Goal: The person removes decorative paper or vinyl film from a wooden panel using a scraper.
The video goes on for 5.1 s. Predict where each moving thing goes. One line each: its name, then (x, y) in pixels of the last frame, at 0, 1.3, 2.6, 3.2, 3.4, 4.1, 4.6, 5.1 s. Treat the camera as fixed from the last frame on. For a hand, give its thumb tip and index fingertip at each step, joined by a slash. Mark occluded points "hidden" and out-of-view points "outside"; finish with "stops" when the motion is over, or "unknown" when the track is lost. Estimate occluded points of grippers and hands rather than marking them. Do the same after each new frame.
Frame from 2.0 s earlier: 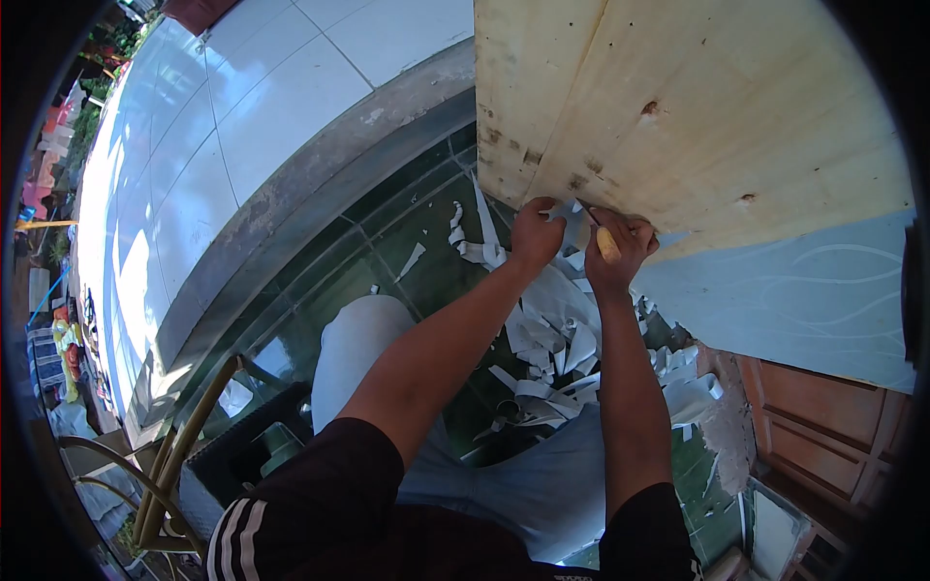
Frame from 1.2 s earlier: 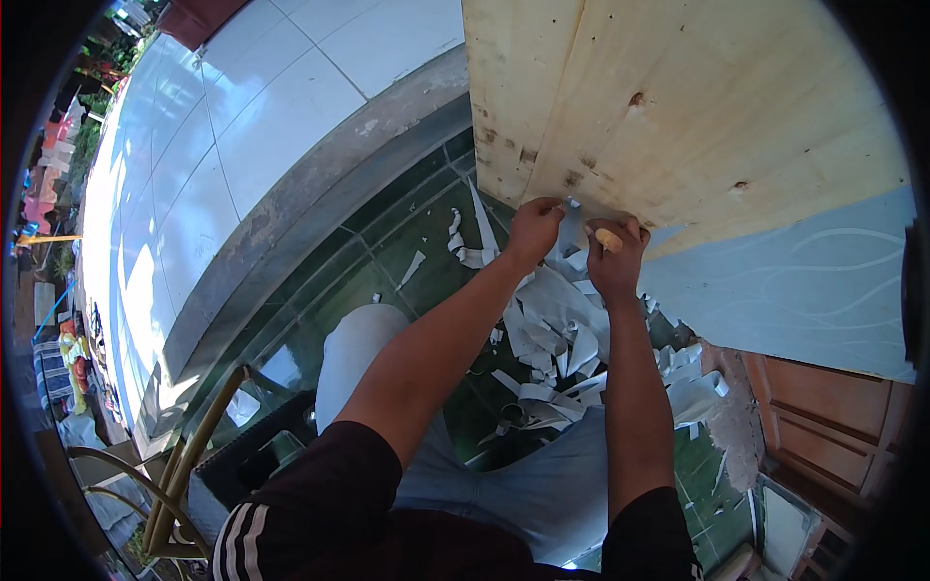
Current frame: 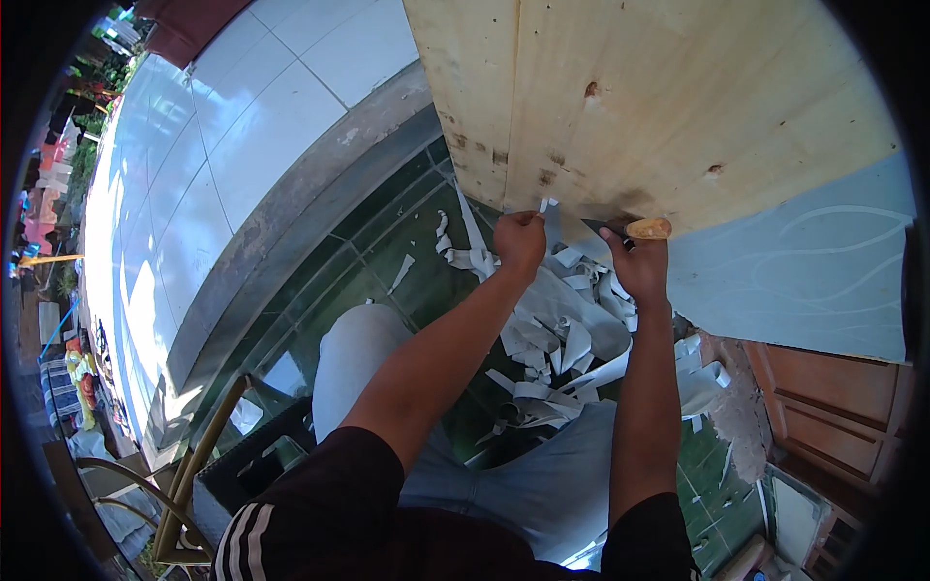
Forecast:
scraper with wooden handle: (631, 229) (719, 256) (716, 254) (708, 282) (710, 283) (702, 274) (717, 270) (729, 281)
long strip of grey film: hidden hidden hidden (659, 261) (659, 261) (659, 261) (679, 236) (684, 234)
left hand: (541, 216)/(532, 214) (545, 223)/(540, 225) (526, 302)/(536, 298) (596, 284)/(602, 265) (629, 280)/(630, 264) (638, 232)/(636, 224) (661, 230)/(651, 224) (664, 222)/(656, 217)
right hand: (603, 232)/(608, 227) (688, 255)/(695, 243) (687, 251)/(691, 242) (692, 269)/(692, 262) (696, 265)/(698, 257) (690, 253)/(693, 243) (695, 258)/(696, 251) (708, 266)/(710, 259)

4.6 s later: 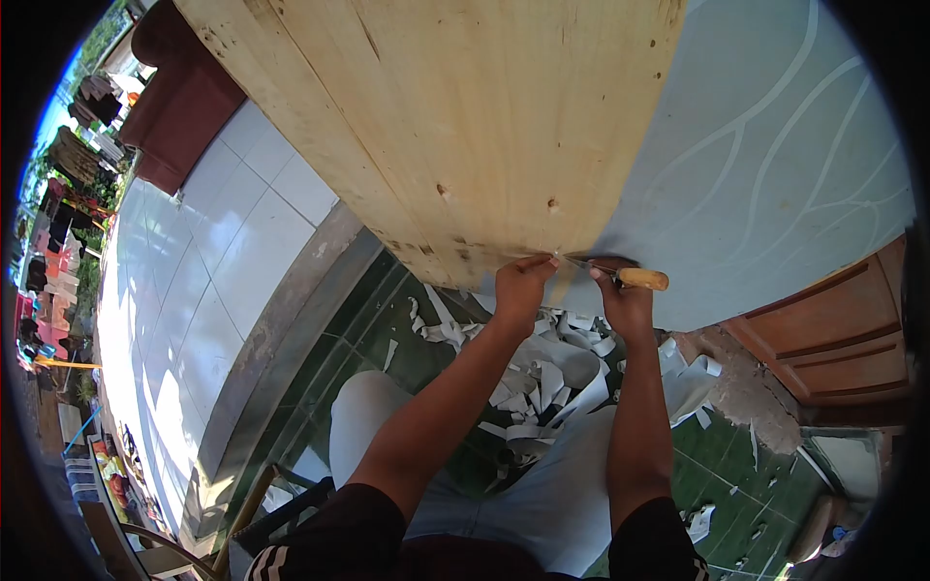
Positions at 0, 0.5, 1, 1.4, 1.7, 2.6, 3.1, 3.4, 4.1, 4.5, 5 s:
scraper with wooden handle: (619, 275) (637, 279) (638, 276) (639, 277) (640, 277) (643, 276) (637, 272) (658, 241) hidden hidden hidden
long strip of grey film: (557, 261) (561, 258) (554, 276) (552, 267) (544, 289) (518, 354) hidden hidden hidden hidden hidden
left hand: (557, 261)/(554, 259) (558, 254)/(556, 252) (550, 294)/(549, 295) (554, 268)/(553, 273) (540, 303)/(538, 309) (503, 412)/(500, 419) (494, 431)/(489, 425) (484, 437)/(483, 431) (453, 535)/(462, 503) outside/(337, 140) (272, 420)/outside
right hand: (594, 272)/(595, 266) (610, 274)/(614, 268) (610, 272)/(613, 266) (610, 273)/(614, 266) (610, 273)/(615, 265) (609, 271)/(614, 266) (609, 272)/(613, 268) (629, 250)/(634, 247) unknown

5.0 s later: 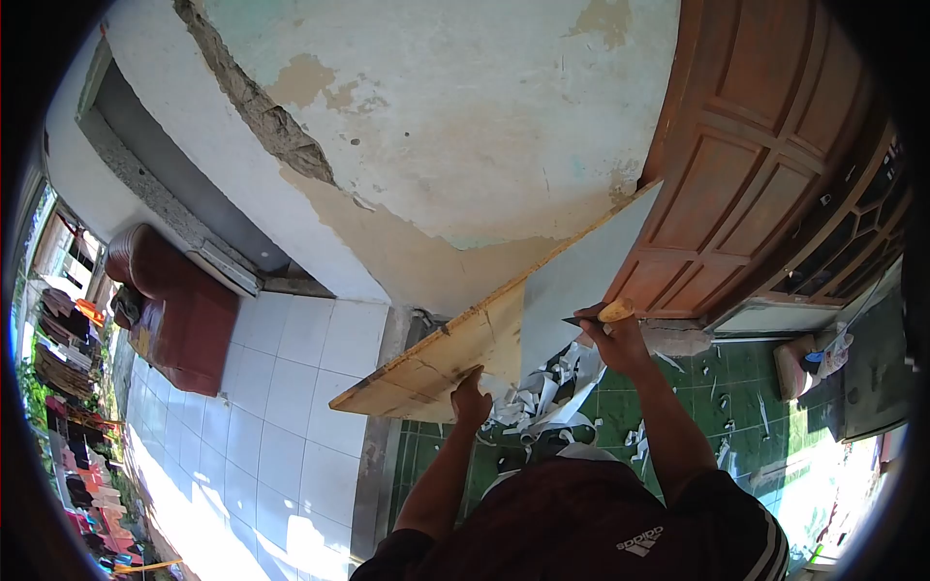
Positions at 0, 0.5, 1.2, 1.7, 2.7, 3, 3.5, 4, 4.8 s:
scraper with wooden handle: (603, 315) (599, 261) (552, 216) (549, 220) (546, 215) (548, 207) (544, 213) (546, 203) (542, 204)
narrow curling strip of film: hidden hidden hidden hidden hidden hidden (602, 272) (601, 279) (575, 311)
left hand: (489, 388)/(482, 368) (489, 375)/(484, 366) (526, 374)/(505, 341) (541, 352)/(529, 333) (516, 274)/(518, 266) (526, 292)/(527, 285) (512, 259)/(516, 266) (521, 283)/(520, 287) (537, 329)/(536, 334)
right hand: (585, 324)/(582, 316) (579, 275)/(575, 269) (545, 239)/(547, 240) (542, 243)/(546, 240) (538, 239)/(540, 236) (539, 231)/(541, 232) (536, 236)/(536, 234) (536, 226)/(538, 229) (531, 228)/(533, 231)

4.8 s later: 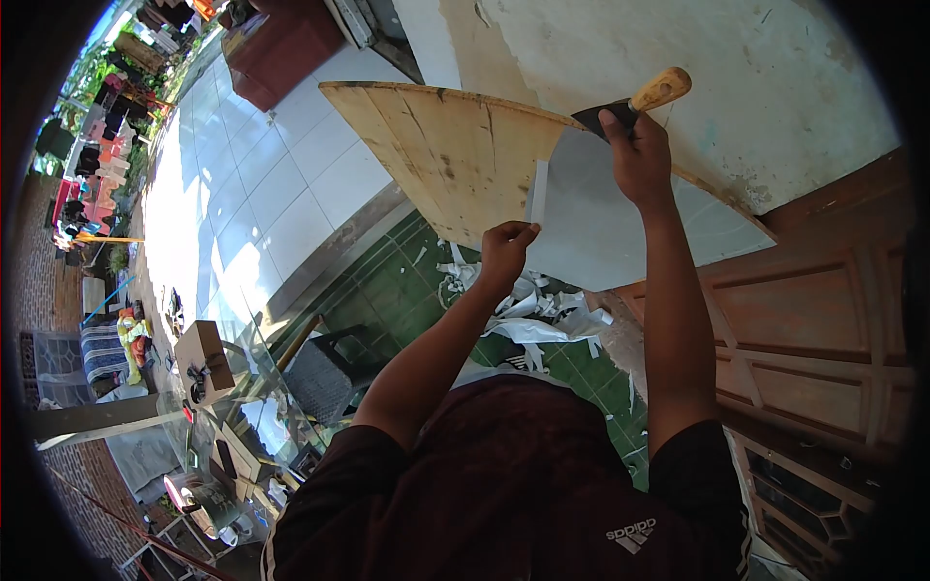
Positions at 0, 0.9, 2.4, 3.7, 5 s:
scraper with wooden handle: (635, 103) (635, 97) (665, 163) (479, 265) (665, 197)
narrow curling strip of film: (538, 193) (524, 248) (576, 221) stops
left hand: (538, 226)/(535, 232) (521, 309)/(516, 314) (526, 226)/(540, 220) (511, 199)/(541, 183) (561, 172)/(570, 160)
right hand: (602, 112)/(605, 122) (601, 104)/(606, 112) (638, 152)/(638, 142) (505, 230)/(528, 208) (627, 173)/(629, 164)

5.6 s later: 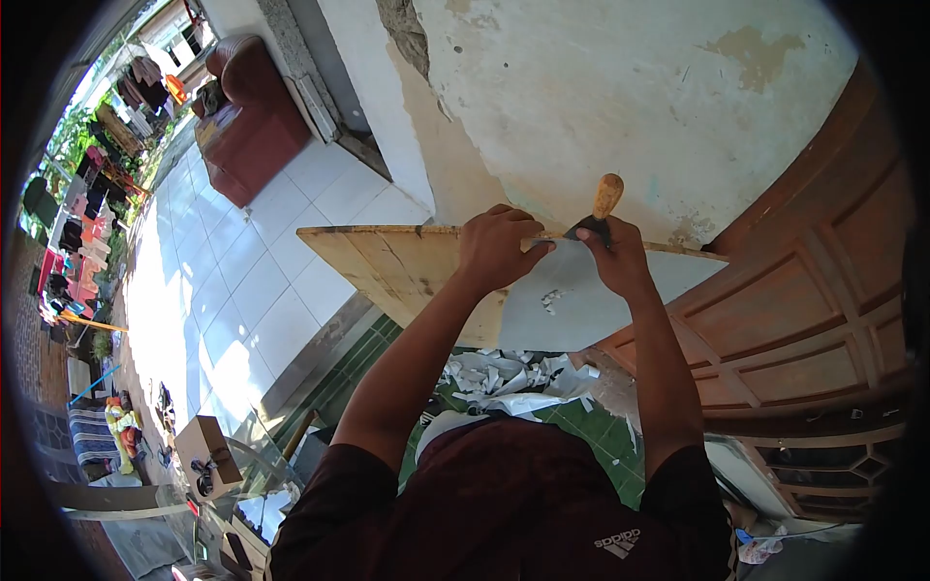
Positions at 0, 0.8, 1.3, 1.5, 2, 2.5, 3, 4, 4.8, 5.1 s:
scraper with wooden handle: (599, 214) (600, 215) (588, 220) (583, 218) (600, 224) (598, 237) (596, 235) (590, 243) (590, 245) (589, 235)
left hand: (548, 249)/(536, 234) (554, 246)/(535, 231) (552, 251)/(536, 233) (543, 256)/(537, 230) (516, 247)/(507, 230) stops
right hand: (578, 231)/(582, 229) (577, 231)/(581, 230) (573, 236)/(576, 232) (570, 234)/(574, 231) (573, 236)/(577, 233) (570, 243)/(571, 237) (567, 242)/(569, 235) stops

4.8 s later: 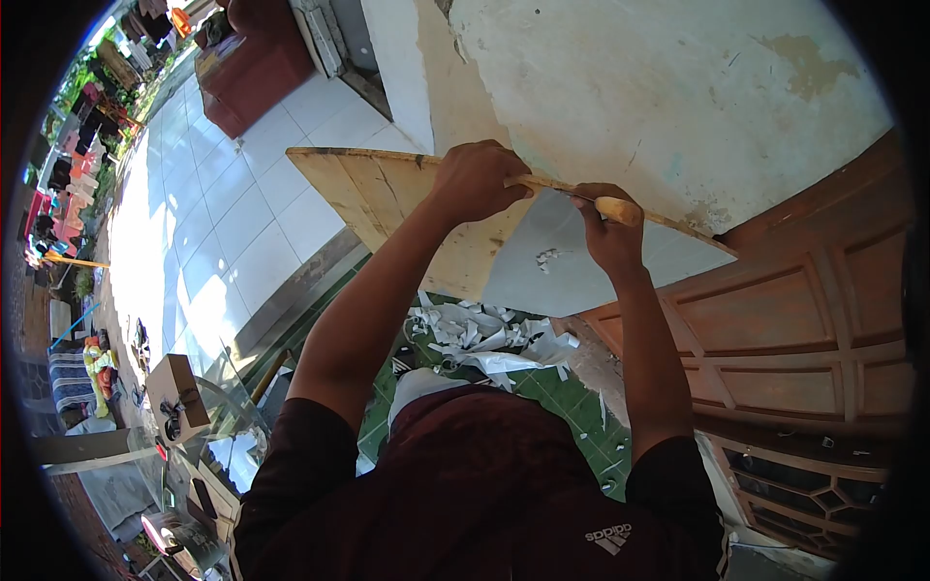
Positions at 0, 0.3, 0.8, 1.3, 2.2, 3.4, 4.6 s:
scraper with wooden handle: (606, 208) (607, 198) (592, 240) (600, 227) (684, 176) (668, 171) (671, 179)
left hand: (526, 193)/(522, 178) (524, 191)/(521, 179) (527, 191)/(522, 174) (526, 192)/(521, 176) (531, 192)/(541, 184) (554, 183)/(548, 187) (551, 201)/(546, 204)
right hand: (574, 199)/(575, 194) (574, 198)/(578, 194) (579, 212)/(573, 198) (575, 207)/(571, 191) (644, 158)/(643, 167) (631, 163)/(638, 180) (634, 163)/(633, 171)

